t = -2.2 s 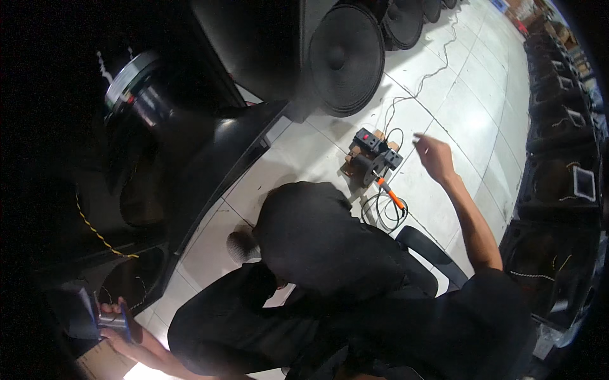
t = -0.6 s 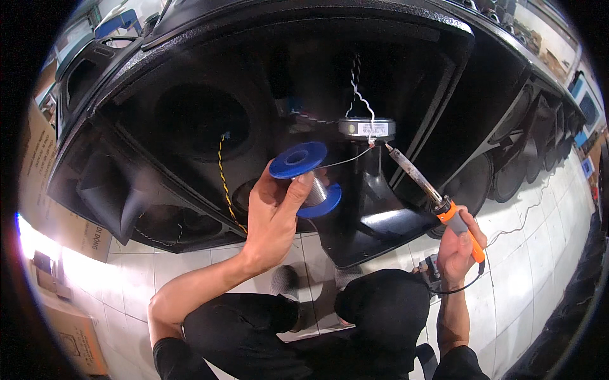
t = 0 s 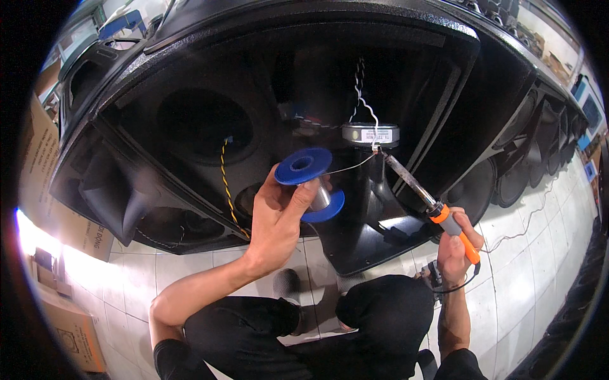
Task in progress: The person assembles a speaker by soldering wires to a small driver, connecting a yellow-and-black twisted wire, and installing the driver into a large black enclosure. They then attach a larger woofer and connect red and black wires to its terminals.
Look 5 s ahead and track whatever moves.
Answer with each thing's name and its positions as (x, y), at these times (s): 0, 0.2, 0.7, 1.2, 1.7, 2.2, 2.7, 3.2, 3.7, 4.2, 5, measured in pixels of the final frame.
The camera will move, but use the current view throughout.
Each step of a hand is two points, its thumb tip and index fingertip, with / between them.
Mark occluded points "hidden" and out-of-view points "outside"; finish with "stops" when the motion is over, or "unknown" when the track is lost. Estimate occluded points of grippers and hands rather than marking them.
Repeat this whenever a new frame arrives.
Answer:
orange soldering iron: (439, 212) (438, 211) (435, 212) (430, 218) (427, 220) (425, 221) stops
right hand: (451, 243)/(450, 213) (449, 243)/(451, 214) (446, 240)/(449, 214) (433, 248)/(440, 228) (427, 248)/(433, 238) (426, 246)/(429, 239) (423, 247)/(427, 240) stops

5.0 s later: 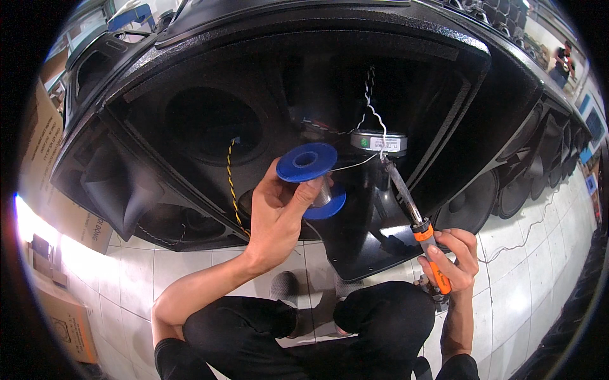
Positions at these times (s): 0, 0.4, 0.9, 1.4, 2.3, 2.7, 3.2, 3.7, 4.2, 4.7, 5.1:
orange soldering iron: (422, 231) (422, 231) (422, 231) (455, 244) (484, 305) (478, 315) (460, 322) (433, 315) (428, 332) hidden hidden
blue solder spool: (313, 181) (312, 181) (312, 181) (309, 177) (285, 193) (291, 190) (247, 161) (267, 179) (273, 196) (249, 251) (167, 270)
left hand: (315, 181)/(316, 163) (313, 182)/(314, 163) (313, 180)/(314, 163) (301, 174)/(303, 156) (256, 170)/(264, 158) (256, 166)/(279, 161) (214, 152)/(244, 142) (240, 162)/(271, 157) (264, 190)/(281, 171) (257, 256)/(263, 222) (161, 281)/(173, 245)
right hand: (420, 256)/(425, 248) (419, 256)/(425, 248) (419, 256)/(425, 247) (436, 271)/(455, 266) (491, 318)/(490, 307) (484, 323)/(483, 315) (469, 327)/(466, 322) (430, 320)/(435, 312) (426, 330)/(426, 317) (454, 300)/(456, 288) (465, 271)/(470, 253)

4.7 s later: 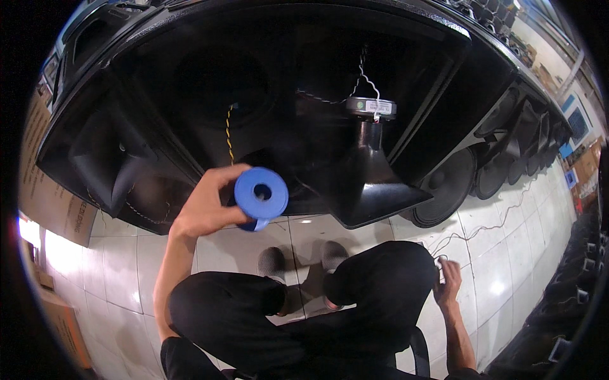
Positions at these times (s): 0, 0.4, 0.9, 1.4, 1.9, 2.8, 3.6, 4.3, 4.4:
blue solder spool: (260, 198) (178, 216) (228, 267) (223, 275) (227, 271) stops
black horn with silver driver: (369, 173) (369, 173) (369, 173) (369, 173) (369, 173) (359, 167) (364, 166) (361, 164) (359, 162)
left hand: (255, 218)/(259, 185) (154, 252)/(167, 212) (219, 272)/(224, 276) (223, 278)/(227, 282) (221, 278)/(224, 282) (173, 206)/(182, 204) (352, 94)/(342, 95) (342, 94)/(336, 91) (334, 93)/(331, 92)
right hand: (438, 269)/(440, 257) (452, 230)/(456, 212) outside outside outside/(445, 376) (382, 204)/(375, 196) (367, 216)/(373, 196) stops

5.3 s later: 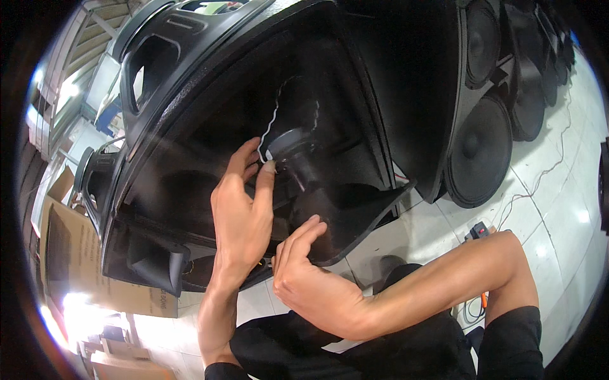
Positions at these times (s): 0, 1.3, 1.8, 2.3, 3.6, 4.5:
black horn with silver driver: (324, 199) hidden (294, 166) stops
left hand: (267, 166)/(258, 147) (255, 149)/(254, 146) (123, 183)/(114, 174) (149, 180)/(131, 169) (186, 227)/(166, 224) (302, 306)/(306, 313)
right hand: (296, 257)/(308, 230) (322, 258)/(299, 229) (348, 303)/(342, 289) (299, 291)/(292, 284) (365, 203)/(356, 197) (358, 200)/(361, 197)

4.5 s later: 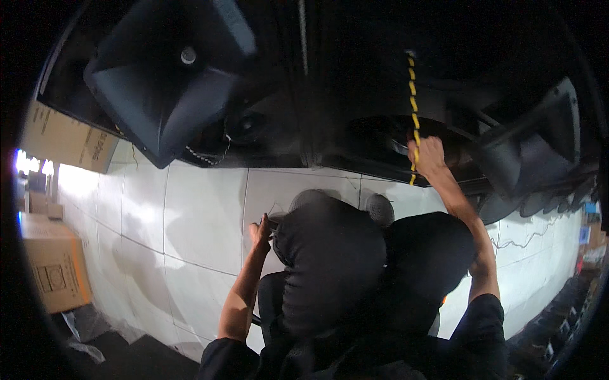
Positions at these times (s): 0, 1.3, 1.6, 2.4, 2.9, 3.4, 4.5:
round black woofer: (404, 144) (474, 259) (460, 245) (430, 237) (422, 231) (421, 234) (304, 258)
left hand: (266, 215)/(262, 223) (464, 340)/(441, 243) (456, 309)/(422, 242) (425, 262)/(416, 256) (426, 262)/(409, 243) (422, 256)/(414, 240) (342, 293)/(215, 271)
right hand: (413, 151)/(415, 149) (499, 256)/(494, 244) (502, 254)/(501, 241) (477, 254)/(496, 250) (470, 233)/(483, 234) (465, 233)/(476, 229) (433, 184)/(424, 165)

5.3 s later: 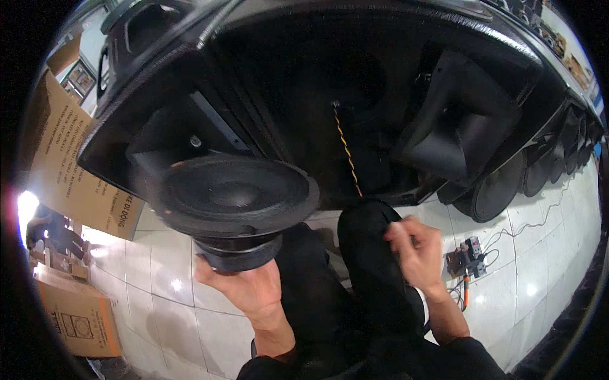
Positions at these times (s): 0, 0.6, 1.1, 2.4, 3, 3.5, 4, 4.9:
round black woofer: (238, 209) (257, 196) (265, 195) (329, 184) (349, 179) (350, 175) (357, 166) (345, 172)
yellow-and-black twisted wire: (347, 152) (347, 152) (349, 150) (350, 126) (365, 103) (364, 97) (366, 99) (350, 128)
left hand: (195, 253)/(202, 216) (224, 234)/(211, 207) (205, 235)/(236, 196) (342, 222)/(293, 186) (372, 209)/(330, 174) (374, 203)/(338, 171) (377, 190)/(332, 169) (373, 193)/(331, 167)
right hand: (402, 218)/(396, 229) (386, 185)/(374, 183) (362, 176)/(352, 180) (390, 138)/(395, 138) (380, 108)/(386, 113) (379, 104)/(384, 113) (390, 126)/(392, 136) (389, 179)/(391, 184)

